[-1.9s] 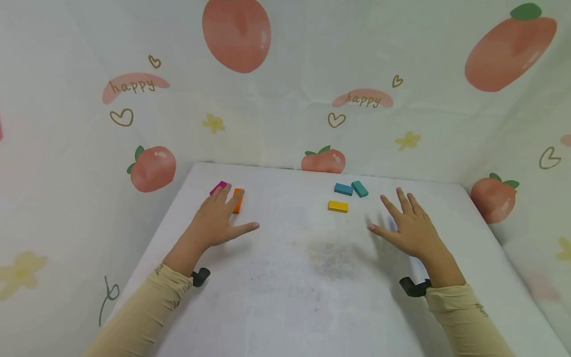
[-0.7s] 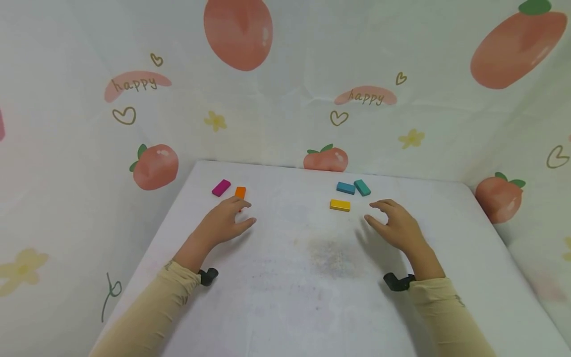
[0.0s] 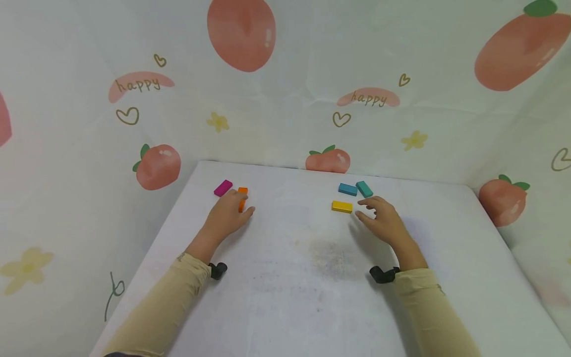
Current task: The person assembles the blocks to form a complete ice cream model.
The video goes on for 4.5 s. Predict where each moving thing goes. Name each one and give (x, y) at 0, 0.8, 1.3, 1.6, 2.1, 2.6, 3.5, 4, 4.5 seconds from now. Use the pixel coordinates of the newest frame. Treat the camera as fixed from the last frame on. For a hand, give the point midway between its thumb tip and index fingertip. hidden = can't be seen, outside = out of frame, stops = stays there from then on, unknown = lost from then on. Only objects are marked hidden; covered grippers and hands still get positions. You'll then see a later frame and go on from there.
long orange block: (242, 199) (242, 199) (242, 198) (242, 198) (242, 199) (246, 201) (257, 206) (264, 210) (271, 214)
left hand: (246, 205) (243, 202) (239, 204) (239, 204) (239, 206) (243, 208) (255, 214) (262, 218) (268, 224)
right hand: (356, 209) (348, 207) (347, 209) stops

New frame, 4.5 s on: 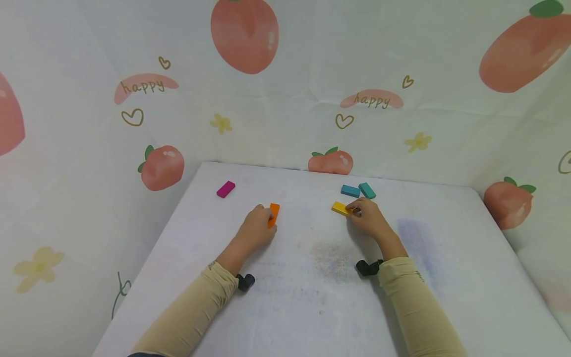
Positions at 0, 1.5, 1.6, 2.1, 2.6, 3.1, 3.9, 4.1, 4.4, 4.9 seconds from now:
long orange block: (273, 215) (293, 234) (294, 237) (299, 244) stops
yellow block: (342, 209) (332, 211) (331, 211) (327, 212) (324, 214) (321, 214) (319, 215) (319, 216) (318, 215) (312, 217)
left hand: (270, 225) (293, 246) (294, 248) (299, 256) (299, 248) (304, 221) (312, 214) (312, 214) (311, 214) (306, 216)
right hand: (346, 213) (337, 215) (336, 216) (332, 217) (328, 218) (325, 219) (323, 219) (323, 219) (322, 220) (316, 220)

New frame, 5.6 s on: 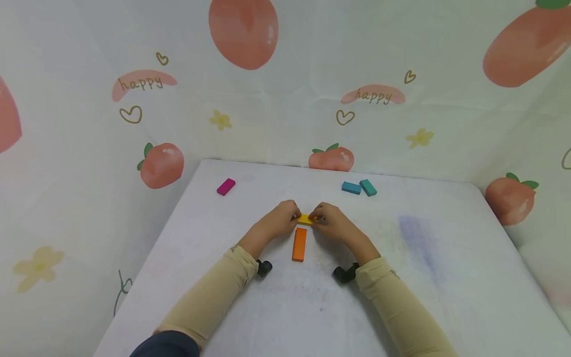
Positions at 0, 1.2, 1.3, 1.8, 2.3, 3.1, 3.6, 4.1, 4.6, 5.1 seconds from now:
blue block: (352, 187) (352, 187) (352, 187) (352, 187) (351, 188) (346, 190) (336, 195) (322, 201) (313, 207) (304, 212)
right hand: (309, 223) (306, 227) (308, 223) (341, 199) (355, 190) (352, 193) (341, 197) (327, 205) (317, 211) (310, 215)

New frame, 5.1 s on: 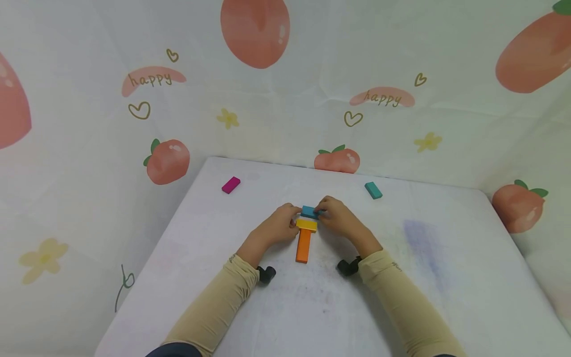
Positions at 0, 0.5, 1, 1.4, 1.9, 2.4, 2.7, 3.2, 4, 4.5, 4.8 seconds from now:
teal green block: (373, 189) (373, 189) (373, 189) (373, 189) (373, 189) (373, 189) (372, 190) (373, 190) (367, 189) (353, 191) (343, 193)
right hand: (315, 216) (311, 219) (309, 220) (309, 221) (312, 219) (346, 200) (367, 194) (377, 195) (371, 195) (357, 196) (348, 198)

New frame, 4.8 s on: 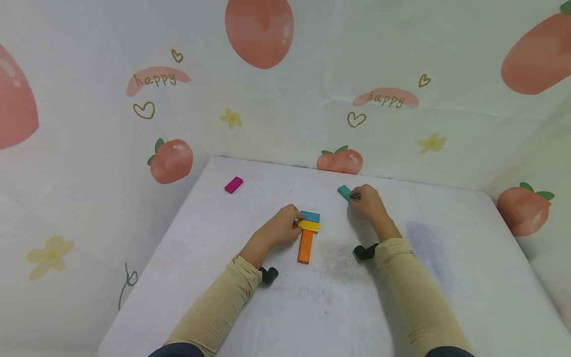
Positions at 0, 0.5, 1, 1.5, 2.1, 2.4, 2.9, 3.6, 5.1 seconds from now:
teal green block: (346, 193) (328, 197) (316, 202) (310, 206) stops
left hand: (301, 225) (301, 225) (301, 224) (301, 224) (301, 224) (301, 224) (301, 224) (301, 224) (231, 190)
right hand: (351, 198) (333, 201) (322, 207) (316, 209) (315, 211) (316, 211) (314, 216) (312, 225) (312, 225)

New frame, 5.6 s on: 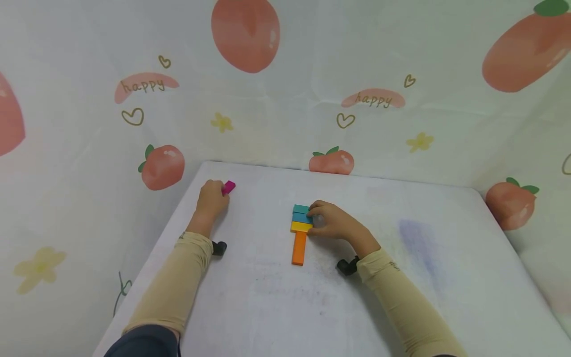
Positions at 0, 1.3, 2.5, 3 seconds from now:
magenta block: (227, 188) (266, 189) (300, 199) (303, 200)
left hand: (220, 193) (258, 196) (293, 201) (296, 202)

